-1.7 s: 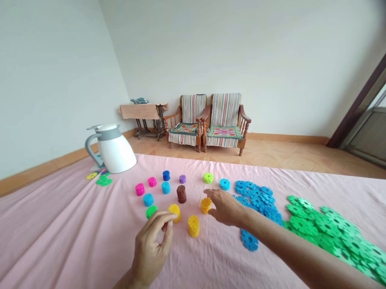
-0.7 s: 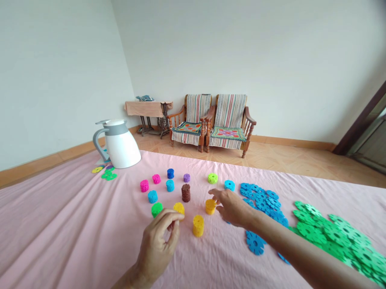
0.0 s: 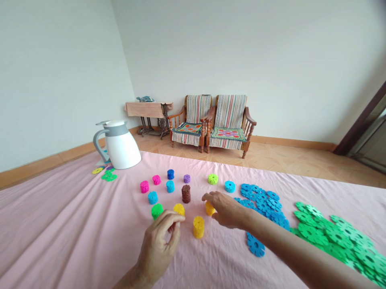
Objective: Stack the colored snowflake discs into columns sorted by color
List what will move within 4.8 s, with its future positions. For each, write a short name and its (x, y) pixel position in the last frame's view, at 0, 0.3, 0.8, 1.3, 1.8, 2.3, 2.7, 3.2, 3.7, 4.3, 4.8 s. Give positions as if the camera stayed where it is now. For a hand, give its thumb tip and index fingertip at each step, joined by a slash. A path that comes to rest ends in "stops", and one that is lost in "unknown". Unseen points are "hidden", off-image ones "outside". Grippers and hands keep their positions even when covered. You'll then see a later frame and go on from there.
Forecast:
short stack of yellow snowflake discs: (209, 208) (209, 208) (210, 208) (209, 207) (202, 206) (196, 205) stops
left hand: (177, 222)/(186, 222) (177, 222)/(185, 222) (177, 223)/(186, 223) (178, 223)/(186, 222) (177, 223)/(185, 222) (176, 223)/(185, 223) (174, 230)/(187, 231) outside (200, 205)/(196, 197) (194, 213)/(188, 205) (198, 214)/(190, 203)
right hand: (216, 216)/(203, 201) (216, 216)/(203, 200) (219, 215)/(208, 193) (220, 212)/(209, 193) (213, 211)/(202, 194) (207, 208)/(197, 195) (217, 207)/(209, 197) (277, 245)/(267, 238) (258, 240)/(247, 239) (216, 221)/(208, 199) (215, 216)/(208, 198)

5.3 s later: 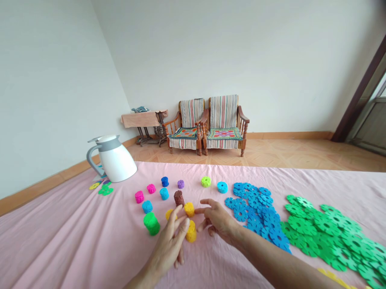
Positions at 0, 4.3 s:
left hand: (187, 216)/(180, 205) (225, 282)/(233, 271)
right hand: (204, 215)/(200, 202) (245, 241)/(240, 234)

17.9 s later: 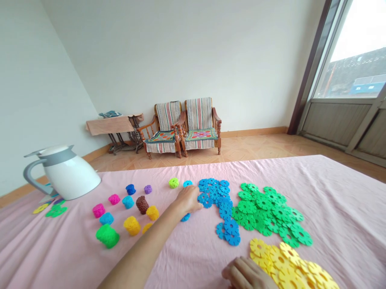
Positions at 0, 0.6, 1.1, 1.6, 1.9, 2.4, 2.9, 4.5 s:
blue snowflake disc: (200, 199) (185, 209) (185, 211) (186, 210) (185, 212) stops
left hand: (200, 206)/(199, 199) (185, 216)/(187, 206) (174, 240)/(174, 214) (175, 244)/(178, 213) (175, 244)/(179, 214) (173, 246)/(181, 222) (174, 242)/(181, 225) (204, 205)/(205, 196)

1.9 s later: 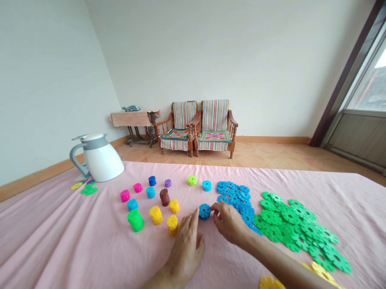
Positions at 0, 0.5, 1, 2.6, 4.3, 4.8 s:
blue snowflake disc: hidden hidden hidden (224, 198) (208, 197) (206, 207)
left hand: (197, 239)/(201, 210) (196, 240)/(203, 218) (196, 236)/(202, 221) (223, 206)/(225, 198) (207, 204)/(211, 196) (208, 211)/(211, 201)
right hand: (219, 215)/(211, 210) (220, 216)/(212, 212) (218, 213)/(210, 210) (287, 259)/(268, 249) unknown

